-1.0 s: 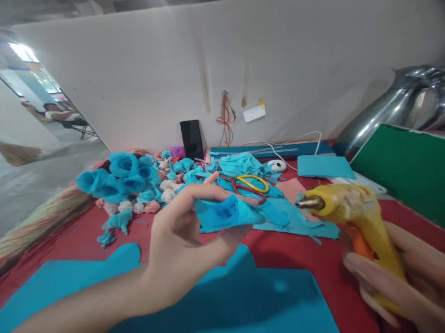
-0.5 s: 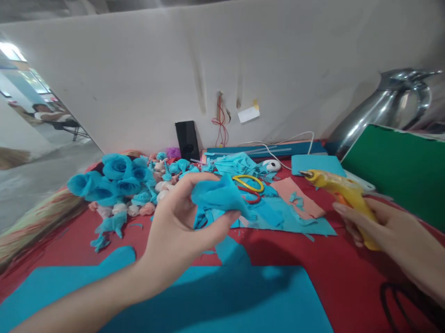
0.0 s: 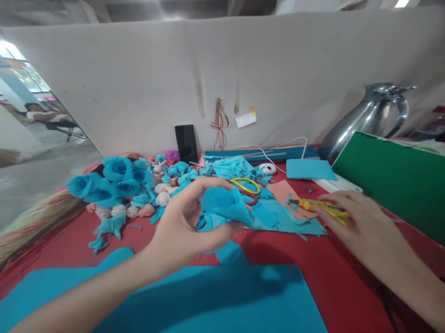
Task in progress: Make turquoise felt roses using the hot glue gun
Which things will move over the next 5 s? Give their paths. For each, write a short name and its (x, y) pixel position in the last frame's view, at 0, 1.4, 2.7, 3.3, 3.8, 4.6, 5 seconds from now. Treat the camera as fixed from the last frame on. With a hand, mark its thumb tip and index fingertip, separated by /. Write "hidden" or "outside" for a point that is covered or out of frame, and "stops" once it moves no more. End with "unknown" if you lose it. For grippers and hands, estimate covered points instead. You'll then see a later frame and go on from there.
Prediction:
turquoise felt rose on a wire stem: (227, 204) (232, 213) (247, 212) (251, 215) (254, 218) (254, 220) (257, 224)
left hand: (237, 222)/(236, 193) (250, 255)/(255, 216) (245, 229)/(263, 236) (247, 237)/(264, 235) (251, 239)/(267, 236) (250, 236)/(268, 240) (252, 244)/(272, 245)
right hand: (317, 208)/(308, 208) (246, 250)/(247, 278) (248, 244)/(239, 261) (250, 246)/(252, 273) (251, 242)/(251, 283) (260, 239)/(256, 287) (258, 237)/(256, 291)

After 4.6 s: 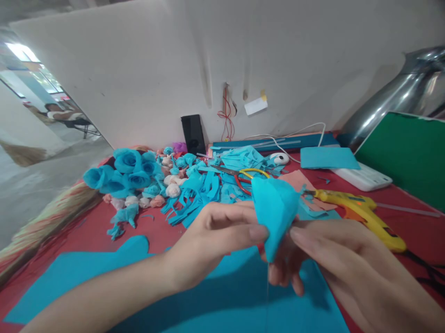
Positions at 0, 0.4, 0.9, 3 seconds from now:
turquoise felt rose on a wire stem: (275, 211) (277, 215) (262, 196) (264, 200)
left hand: (271, 229)/(293, 234) (274, 238)/(298, 240) (262, 215)/(274, 216) (261, 218)/(261, 231)
right hand: (282, 232)/(279, 287) (279, 230)/(278, 291) (299, 208)/(283, 246) (311, 202)/(309, 205)

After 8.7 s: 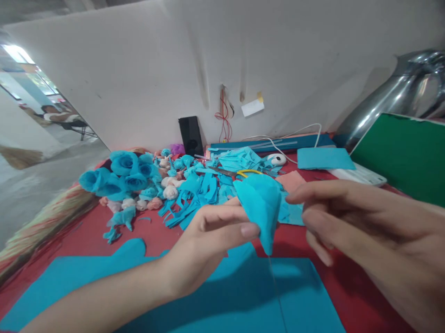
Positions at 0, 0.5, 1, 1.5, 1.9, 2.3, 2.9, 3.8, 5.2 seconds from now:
left hand: (259, 226)/(258, 243) (264, 228)/(252, 250) (259, 224)/(253, 244) (258, 225)/(247, 246) (259, 226)/(253, 247) (258, 224)/(258, 236) (257, 226)/(257, 239) (258, 224)/(260, 236) (260, 225)/(267, 233)
right hand: (295, 210)/(294, 205) (308, 209)/(305, 226) (285, 221)/(281, 218) (314, 213)/(321, 228) (290, 208)/(291, 214) (299, 190)/(295, 191) (295, 190)/(290, 188) (293, 201)/(288, 184) (304, 178)/(291, 195)

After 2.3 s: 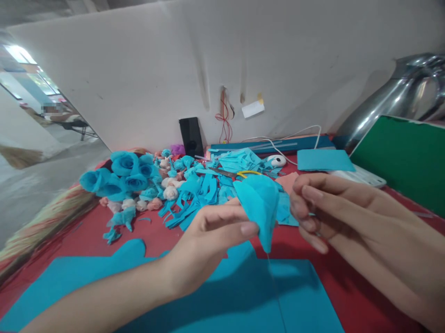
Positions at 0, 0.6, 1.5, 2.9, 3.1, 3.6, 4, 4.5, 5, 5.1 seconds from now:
turquoise felt rose on a wire stem: (260, 204) (261, 205) (262, 205) (260, 205) (260, 205) (260, 205) (261, 205) (251, 197) (255, 199) (257, 199)
left hand: (259, 225)/(258, 236) (258, 227)/(258, 240) (258, 225)/(260, 236) (261, 226)/(267, 234) (261, 223)/(263, 237) (260, 225)/(261, 240) (259, 227)/(264, 240) (250, 217)/(246, 237) (257, 223)/(266, 238) (257, 225)/(274, 233)
right hand: (299, 192)/(296, 192) (296, 192)/(291, 190) (294, 202)/(288, 185) (305, 179)/(291, 197) (302, 180)/(293, 196) (291, 212)/(299, 220) (294, 193)/(288, 207) (273, 199)/(289, 215) (264, 235)/(268, 256) (264, 236)/(267, 256)

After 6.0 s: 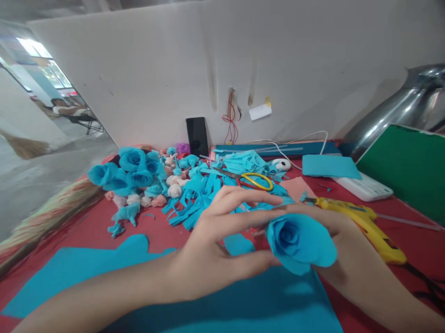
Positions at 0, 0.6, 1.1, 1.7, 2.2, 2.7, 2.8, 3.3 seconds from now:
turquoise felt rose on a wire stem: (298, 242) (294, 253) (288, 227) (287, 213) (281, 194) (270, 201) stops
left hand: (288, 264)/(295, 227) (276, 260)/(289, 234) (286, 260)/(282, 212) (270, 235)/(275, 245) (262, 215)/(274, 211) (265, 220)/(253, 242) (265, 221)/(251, 244) (265, 221)/(248, 250)
right hand: (274, 237)/(266, 219) (275, 243)/(259, 225) (266, 242)/(254, 240) (263, 234)/(252, 235) (260, 225)/(250, 235) (256, 234)/(250, 248) (253, 234)/(245, 246) (255, 233)/(246, 244)

